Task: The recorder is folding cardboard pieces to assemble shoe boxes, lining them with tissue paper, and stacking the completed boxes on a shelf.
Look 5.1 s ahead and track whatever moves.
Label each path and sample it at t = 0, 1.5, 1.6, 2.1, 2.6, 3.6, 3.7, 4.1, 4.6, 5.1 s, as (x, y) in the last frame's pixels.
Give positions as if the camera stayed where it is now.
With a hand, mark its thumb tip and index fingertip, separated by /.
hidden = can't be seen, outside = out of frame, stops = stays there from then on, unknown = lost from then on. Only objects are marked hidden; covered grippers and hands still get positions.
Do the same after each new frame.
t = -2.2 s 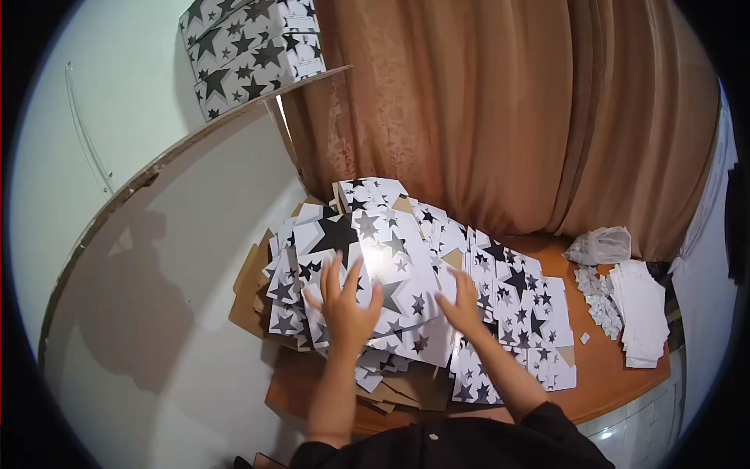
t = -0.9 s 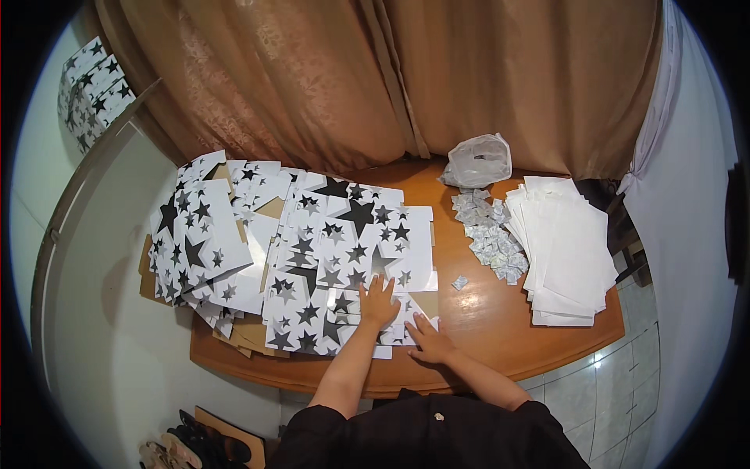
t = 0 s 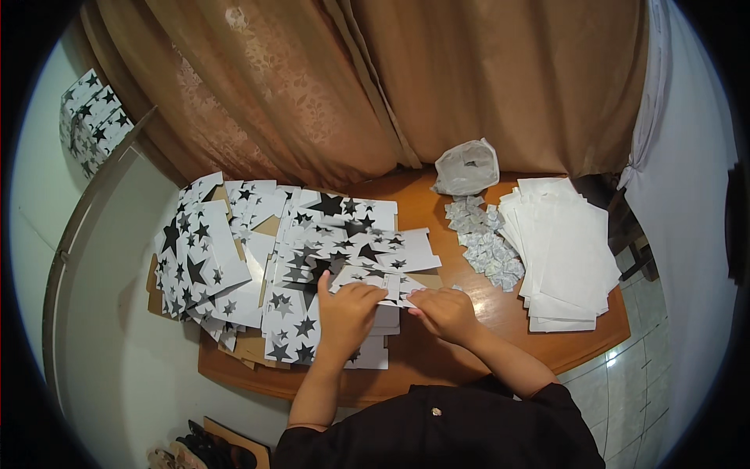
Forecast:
star-patterned cardboard shoe box: (373, 270) (419, 315) (422, 313) (448, 319) (447, 319) (456, 349) (458, 346) (462, 354) (425, 347) (431, 345)
left hand: (375, 306)/(381, 292) (328, 348)/(316, 304) (309, 357)/(307, 299) (286, 373)/(326, 326) (391, 322)/(389, 309) (318, 322)/(331, 317) (347, 334)/(364, 335) (381, 344)/(397, 347) (328, 305)/(358, 309) (343, 306)/(368, 310)
right hand: (414, 315)/(414, 299) (538, 256)/(531, 245) (541, 256)/(531, 244) (549, 255)/(546, 255) (520, 277)/(537, 238) (528, 336)/(514, 306) (530, 334)/(517, 305) (526, 316)/(523, 286) (503, 309)/(490, 300) (490, 305)/(483, 309)

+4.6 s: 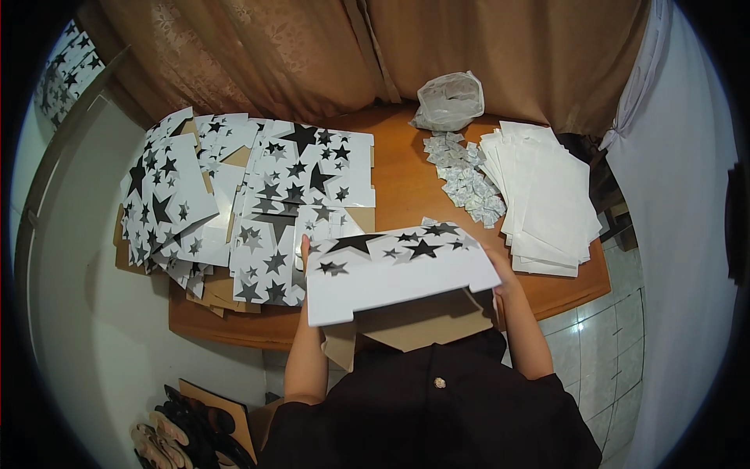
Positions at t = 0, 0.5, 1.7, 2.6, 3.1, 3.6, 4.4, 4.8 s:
star-patterned cardboard shoe box: (404, 281) (410, 280) (407, 275) (427, 273) (423, 278) (428, 280) (422, 287) (422, 286)
left hand: (298, 236)/(331, 239) (314, 236)/(341, 241) (262, 269)/(267, 262) (406, 277)/(407, 245) (421, 266)/(412, 216) (395, 255)/(409, 244) (413, 318)/(423, 290) (416, 317)/(422, 288)
right hand: (486, 244)/(472, 236) (472, 239)/(464, 245) (484, 267)/(507, 224) (484, 277)/(498, 252) (482, 296)/(497, 251) (502, 295)/(507, 260) (488, 298)/(478, 273) (473, 292)/(469, 287)

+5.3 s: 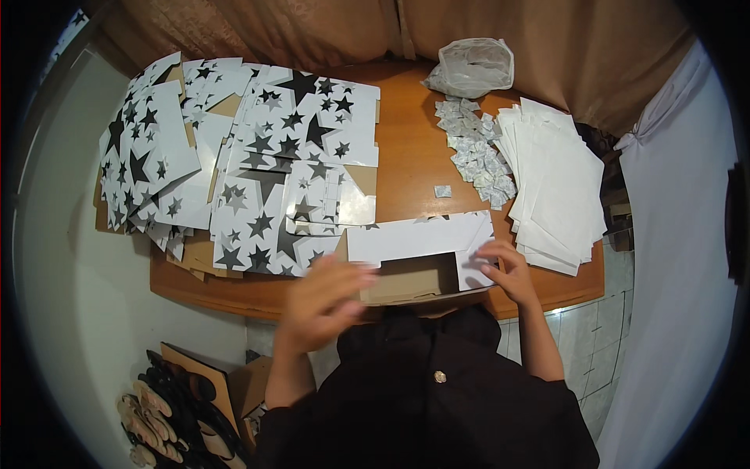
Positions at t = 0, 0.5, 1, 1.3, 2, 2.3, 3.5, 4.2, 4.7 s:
star-patterned cardboard shoe box: (420, 258) (420, 263) (421, 259) (420, 257) (419, 255) (424, 250) (384, 203) (396, 200) (403, 203)
left hand: (358, 304)/(364, 274) (372, 278)/(333, 237) (348, 272)/(326, 244) (397, 307)/(399, 276) (386, 296)/(385, 267) (368, 274)/(352, 247) (284, 99)/(317, 124) (334, 254)/(321, 228) (394, 288)/(404, 276)
right hand: (483, 266)/(478, 257) (479, 283)/(485, 264) (480, 290)/(494, 269) (465, 287)/(460, 272) (454, 294)/(458, 268) (497, 255)/(494, 242) (445, 274)/(437, 233) (450, 257)/(452, 240) (482, 236)/(486, 221)

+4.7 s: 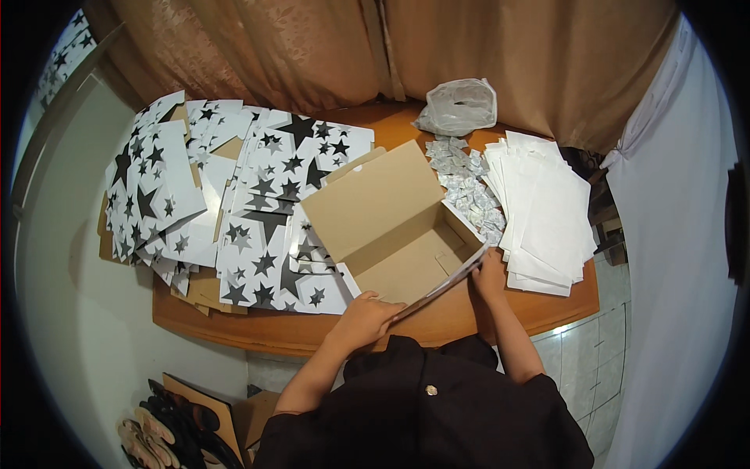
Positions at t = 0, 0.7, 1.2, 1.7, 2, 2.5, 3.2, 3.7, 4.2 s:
star-patterned cardboard shoe box: (401, 240) (422, 258) (422, 252) (429, 257) (426, 258) (443, 248) (464, 252) (545, 328) (545, 328)
white tissue paper sheet: (552, 211) (552, 211) (552, 211) (552, 211) (552, 211) (552, 211) (555, 220) (559, 220) (499, 235)
left hand: (394, 319)/(404, 309) (392, 318)/(393, 297) (383, 304)/(387, 279) (365, 314)/(360, 289) (374, 326)/(371, 303) (451, 303)/(465, 287) (459, 290)/(465, 283) (459, 259)/(467, 240) (473, 256)/(488, 246)
right hand: (477, 267)/(480, 253) (484, 271)/(494, 250) (480, 298)/(479, 288) (413, 306)/(406, 295) (396, 314)/(379, 299) (517, 259)/(509, 251) (518, 255)/(523, 245) (545, 235)/(540, 241) (497, 324)/(526, 297)

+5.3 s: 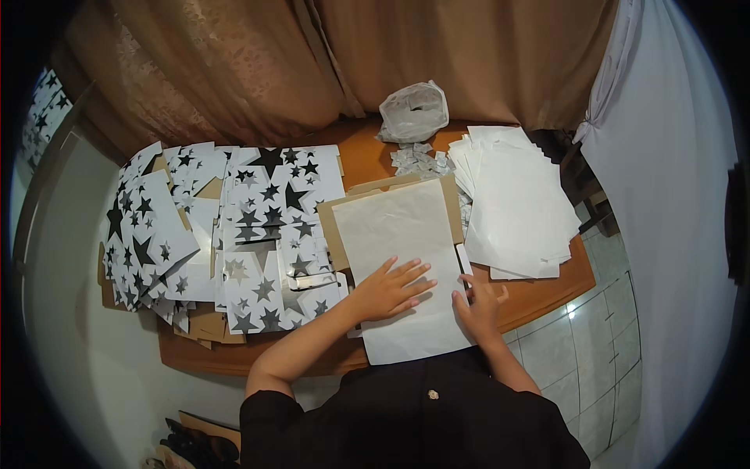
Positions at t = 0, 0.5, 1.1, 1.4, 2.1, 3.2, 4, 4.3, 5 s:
star-patterned cardboard shoe box: (396, 264) (401, 265) (400, 260) (401, 258) (400, 265) (400, 265) (405, 277) (409, 287) (403, 278)
white tissue paper sheet: (404, 276) (408, 294) (413, 294) (407, 289) (414, 293) (404, 298) (407, 294) hidden hidden
small silica gel packet: hidden hidden hidden hidden (487, 217) (407, 296) (407, 296) hidden hidden
left hand: (412, 296)/(429, 274) (412, 302)/(425, 288) (401, 301)/(401, 283) (399, 341)/(399, 320) (397, 292)/(394, 285) (379, 298)/(384, 289) (315, 260)/(334, 251) (327, 311)/(345, 287) (400, 333)/(403, 320)
right hand: (456, 296)/(462, 281) (447, 330)/(446, 317) (469, 248)/(469, 243) (464, 245)/(466, 234) (488, 223)/(493, 208) (426, 296)/(419, 285) (517, 251)/(500, 221) (500, 297)/(497, 259) (437, 310)/(444, 285)

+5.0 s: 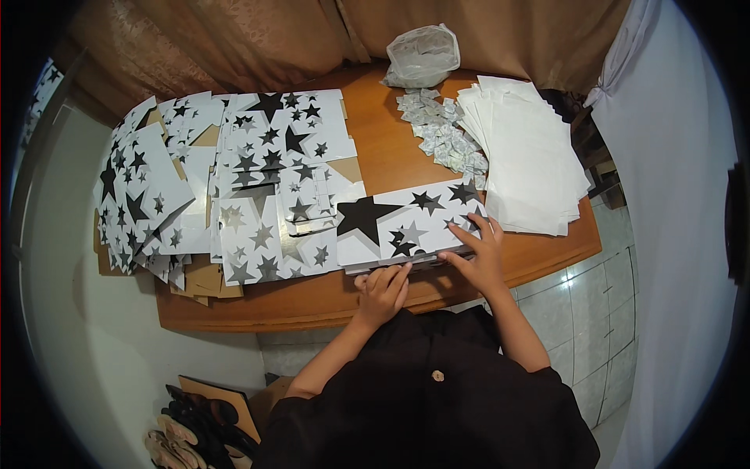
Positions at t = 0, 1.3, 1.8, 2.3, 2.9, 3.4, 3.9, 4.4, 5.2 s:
left hand: (405, 282)/(408, 268) (401, 277)/(403, 260) (399, 275)/(401, 254) (397, 279)/(404, 264) (393, 284)/(409, 269) (396, 281)/(407, 261) (409, 272)/(418, 248) (417, 277)/(425, 246) (416, 275)/(426, 245)
right hand: (445, 258)/(453, 231) (449, 263)/(445, 249) (448, 269)/(448, 252) (449, 266)/(449, 251) (449, 273)/(446, 255) (435, 276)/(436, 262) (432, 274)/(424, 281) stops

